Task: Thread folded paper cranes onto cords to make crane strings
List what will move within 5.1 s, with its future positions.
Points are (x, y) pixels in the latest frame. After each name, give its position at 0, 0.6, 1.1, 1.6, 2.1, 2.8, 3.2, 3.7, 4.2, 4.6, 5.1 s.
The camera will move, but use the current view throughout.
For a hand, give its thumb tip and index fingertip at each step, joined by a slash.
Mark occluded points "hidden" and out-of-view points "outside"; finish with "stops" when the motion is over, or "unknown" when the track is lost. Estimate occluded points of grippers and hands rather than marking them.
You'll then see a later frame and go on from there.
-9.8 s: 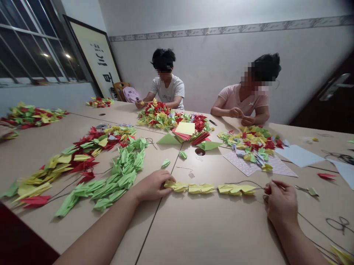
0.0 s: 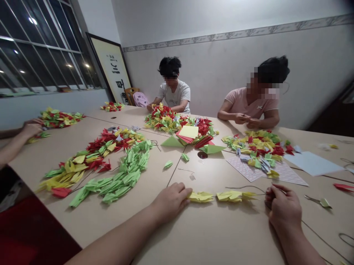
yellow paper crane string: (212, 197) (208, 196) (208, 195) (210, 194) (216, 191) (197, 189) (196, 186) (141, 151) (134, 162) (126, 169) (136, 176)
left hand: (189, 201)/(192, 191) (170, 200)/(173, 193) (177, 203)/(180, 186) (192, 199)/(194, 186) (220, 199)/(217, 184) (228, 200)/(223, 177) (187, 201)/(185, 175) (182, 205)/(191, 194) (145, 208)/(143, 215) (129, 204)/(133, 203) (137, 206)/(137, 195)
right hand: (269, 187)/(275, 185) (268, 186)/(274, 185) (267, 186)/(273, 185) (267, 186)/(272, 185) (265, 185)/(270, 184) (261, 183)/(265, 182) (251, 174)/(253, 172) (174, 93)/(175, 90) (188, 127)/(190, 127) (164, 139)/(165, 138) (169, 145)/(169, 142)

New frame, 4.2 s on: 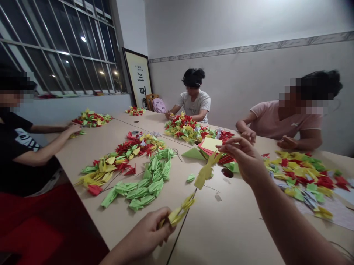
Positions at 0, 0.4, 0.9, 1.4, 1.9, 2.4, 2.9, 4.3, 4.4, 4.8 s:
yellow paper crane string: (198, 185) (177, 187) (174, 192) (174, 193) (173, 203) stops
green paper crane string: hidden hidden hidden hidden hidden hidden (157, 199) (170, 192) stops
bunch of green crane strings: (147, 182) (147, 182) (147, 182) (147, 182) (147, 182) (146, 183) (143, 178) (136, 174) stops
left hand: (178, 225)/(173, 231) (157, 214)/(160, 213) (164, 217)/(163, 205) (164, 221)/(165, 209) (140, 209)/(136, 197) (143, 211)/(142, 202) (149, 196)/(152, 193) (158, 173)/(160, 171) (159, 173)/(161, 173) (163, 169)/(164, 170)
right hand: (227, 144)/(228, 144) (193, 151)/(193, 150) (193, 156)/(192, 153) (180, 159)/(179, 157) (173, 164)/(166, 161) (165, 192)/(159, 188) (167, 189)/(163, 186) (166, 171)/(169, 166) (164, 171)/(168, 165) (172, 167)/(174, 166)

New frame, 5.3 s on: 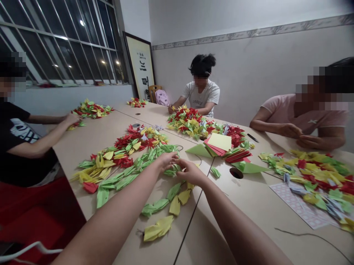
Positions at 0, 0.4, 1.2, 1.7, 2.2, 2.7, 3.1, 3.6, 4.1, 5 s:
left hand: (179, 152)/(178, 159) (173, 161)/(172, 165) (173, 160)/(172, 157) (173, 155)/(171, 157) (172, 155)/(170, 157) (172, 154)/(170, 156) (172, 154)/(170, 156) (172, 155)/(170, 155) (163, 152)/(162, 149) (171, 164)/(172, 161)
right hand: (178, 173)/(174, 167) (178, 156)/(178, 159) (174, 154)/(175, 154) (174, 156)/(177, 157) (178, 160)/(178, 163) (176, 164)/(177, 166) (178, 162)/(179, 164) (174, 156)/(176, 155) (182, 161)/(183, 156) (192, 165)/(190, 166)

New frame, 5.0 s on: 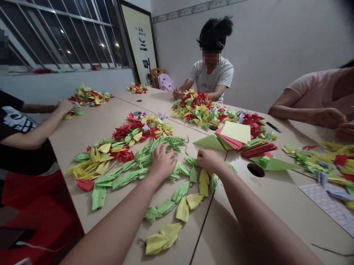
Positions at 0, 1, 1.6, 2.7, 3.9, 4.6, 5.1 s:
green paper crane string: (181, 191) (182, 191) (183, 190) hidden hidden outside outside
left hand: (176, 158)/(177, 154) (177, 159)/(178, 156) (176, 156)/(178, 153) (194, 233)/(195, 206) unknown
right hand: (201, 160)/(198, 161) (195, 155)/(199, 157) (201, 140)/(200, 144) unknown

